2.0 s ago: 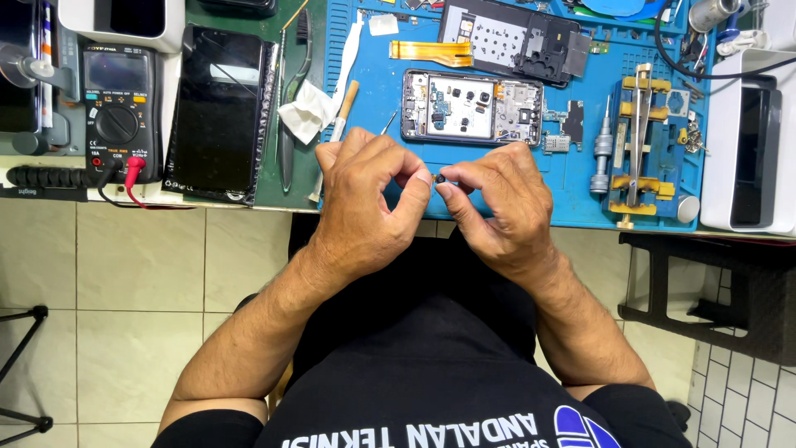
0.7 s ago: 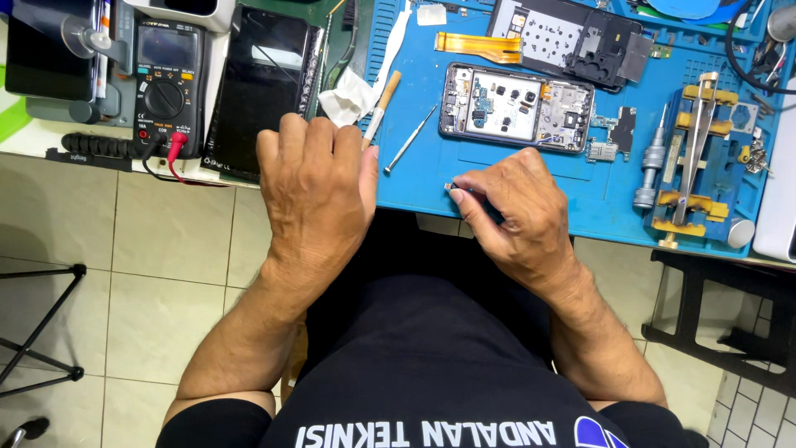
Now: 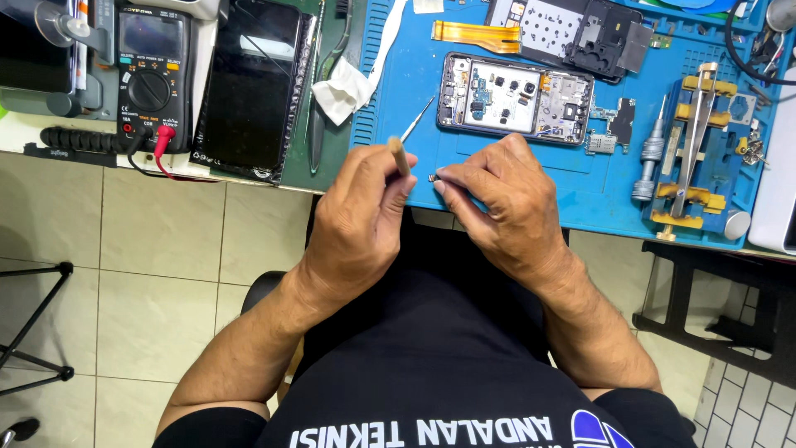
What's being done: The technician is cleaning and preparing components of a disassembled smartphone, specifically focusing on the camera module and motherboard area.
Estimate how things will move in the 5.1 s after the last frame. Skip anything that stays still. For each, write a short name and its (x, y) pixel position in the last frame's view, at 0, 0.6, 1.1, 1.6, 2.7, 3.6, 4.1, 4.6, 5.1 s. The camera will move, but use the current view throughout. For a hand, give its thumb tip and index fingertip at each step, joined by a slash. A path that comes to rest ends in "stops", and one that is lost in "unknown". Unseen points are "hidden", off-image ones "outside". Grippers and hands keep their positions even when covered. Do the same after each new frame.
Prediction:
wooden-handled small brush: (400, 158) (421, 173) (428, 172) (387, 145) (429, 172) (435, 175) (445, 175) (444, 168) (445, 175)
left hand: (407, 174)/(407, 160) (430, 178)/(427, 178) (430, 175)/(432, 176) (411, 153)/(419, 157) (426, 173)/(439, 172) (437, 176)/(440, 175) (433, 174)/(442, 176) (435, 171)/(441, 174) (440, 175)/(443, 179)

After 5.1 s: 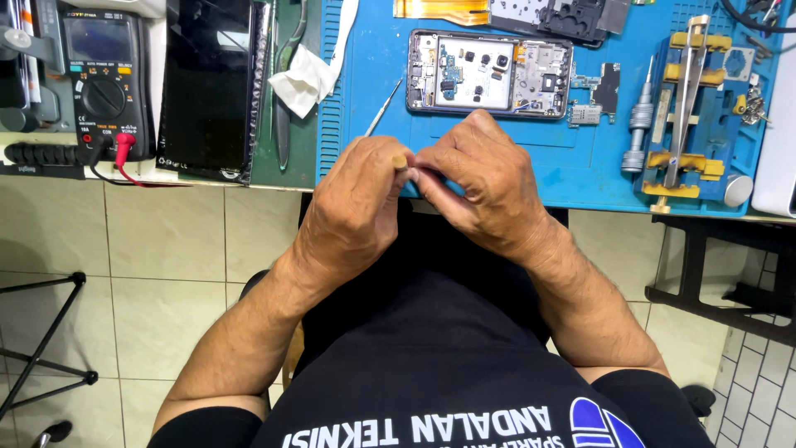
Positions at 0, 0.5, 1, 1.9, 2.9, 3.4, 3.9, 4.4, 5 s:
wooden-handled small brush: (400, 163) (403, 164) (402, 150) (381, 156) outside (309, 26) stops
crumpled white tissue: (302, 81) (302, 81) (302, 81) (302, 81) (307, 74) (309, 70) (361, 141) (371, 155) (402, 171)
left hand: (401, 163)/(406, 167) (404, 166)/(406, 169) (400, 155)/(404, 162) (387, 162)/(386, 168) (338, 6)/(304, 1) (300, 69)/(289, 73) (357, 175)/(367, 185) (343, 152)/(353, 167) (373, 167)/(383, 179)

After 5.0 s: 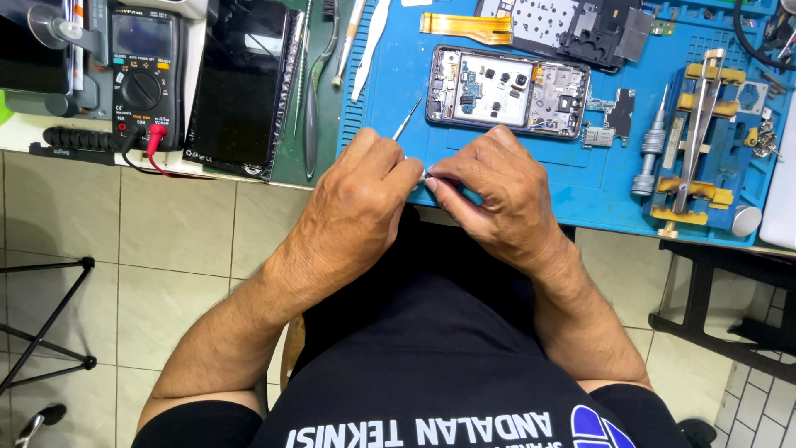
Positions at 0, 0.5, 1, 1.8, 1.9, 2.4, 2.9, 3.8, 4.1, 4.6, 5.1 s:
small camera module: (427, 175) (427, 176) (427, 178) hidden hidden hidden (427, 175) (425, 177) (426, 177) (431, 175) (519, 120)
crumpled white tissue: (420, 178) (416, 172) (414, 168) (417, 165) (416, 164) (414, 160) (417, 168) (290, 88) (294, 87) (284, 82) (284, 82)
left hand: (393, 173)/(401, 185) (406, 181)/(405, 195) (408, 185)/(405, 192) (403, 183)/(404, 195) (399, 185)/(395, 205) (405, 188)/(403, 204) (403, 194)/(406, 201) (270, 95)/(293, 84) (276, 97)/(279, 63) (353, 130)/(357, 101) (378, 121)/(379, 97)
right hand: (428, 175)/(436, 174) (429, 175)/(434, 174) (429, 179)/(431, 172) (429, 177)/(431, 173) (430, 179)/(432, 174) (430, 177)/(432, 172) (429, 180)/(429, 173) (428, 181)/(429, 171) (429, 179)/(429, 171) (435, 177)/(437, 172) (521, 121)/(531, 111)

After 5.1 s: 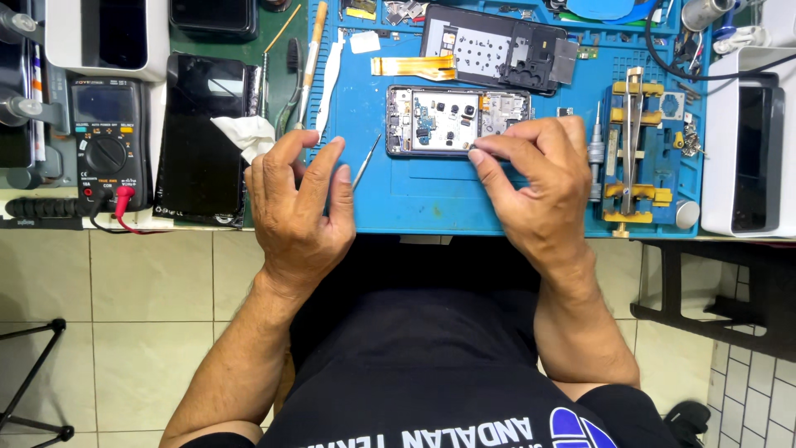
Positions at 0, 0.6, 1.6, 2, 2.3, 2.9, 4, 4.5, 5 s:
left hand: (339, 164)/(337, 142) (339, 164)/(340, 146) (337, 165)/(340, 139) (344, 164)/(342, 138) (350, 168)/(344, 138) (363, 170)/(346, 157) (325, 173)/(308, 156) (289, 158)/(283, 182) (292, 97)/(262, 94)
right hand: (472, 150)/(479, 141) (466, 136)/(477, 139) (573, 132)/(563, 126) (575, 176)/(546, 158) (538, 211)/(514, 193) (547, 201)/(515, 195) (506, 191)/(512, 197) (507, 184)/(514, 196) (512, 185)/(516, 196)

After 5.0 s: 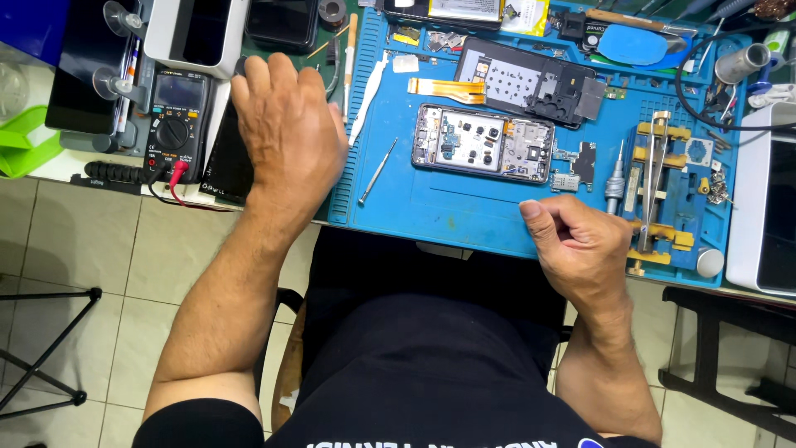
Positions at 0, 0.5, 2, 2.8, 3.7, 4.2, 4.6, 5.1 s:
crumpled white tissue: hidden hidden (347, 29) (348, 48) stops
dark green toothbrush: (332, 82) hidden hidden (360, 141) (388, 136) (395, 143) stops
left hand: (335, 105)/(310, 99) (318, 63)/(313, 71) (318, 6)/(299, 2) (349, 160)/(342, 156) (376, 156)/(385, 117) (370, 165)/(388, 126) (373, 161)/(391, 129) (371, 171)/(389, 132)
right hand: (526, 206)/(530, 219) (526, 204)/(531, 217) (516, 201)/(528, 223) (457, 173)/(484, 96) (449, 168)/(473, 76) stops

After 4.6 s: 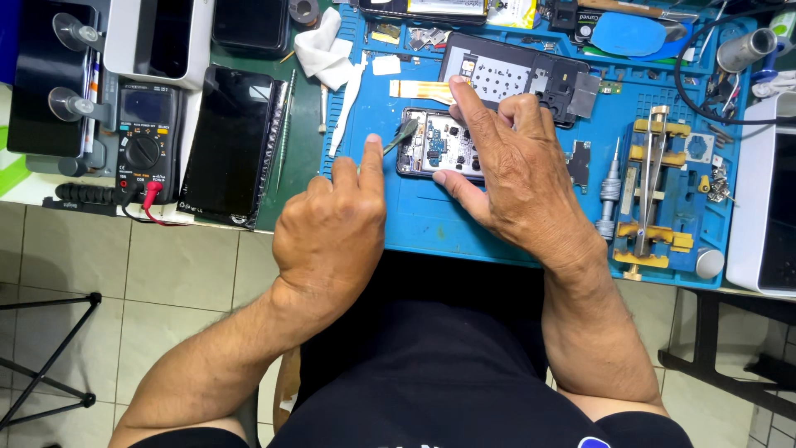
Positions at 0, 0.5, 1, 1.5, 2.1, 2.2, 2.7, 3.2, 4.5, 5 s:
dark green toothbrush: (381, 153) (380, 155) (376, 150) (382, 155) (384, 156) (384, 153) (381, 151) (378, 159) (381, 161) (394, 169)
left hand: (354, 174)/(372, 138) (353, 184)/(370, 142) (344, 191)/(365, 138) (350, 190)/(369, 150) (355, 189)/(371, 151) (353, 187)/(370, 146) (364, 181)/(369, 147) (343, 195)/(363, 162) (370, 175)/(360, 193) (372, 185)/(369, 183)

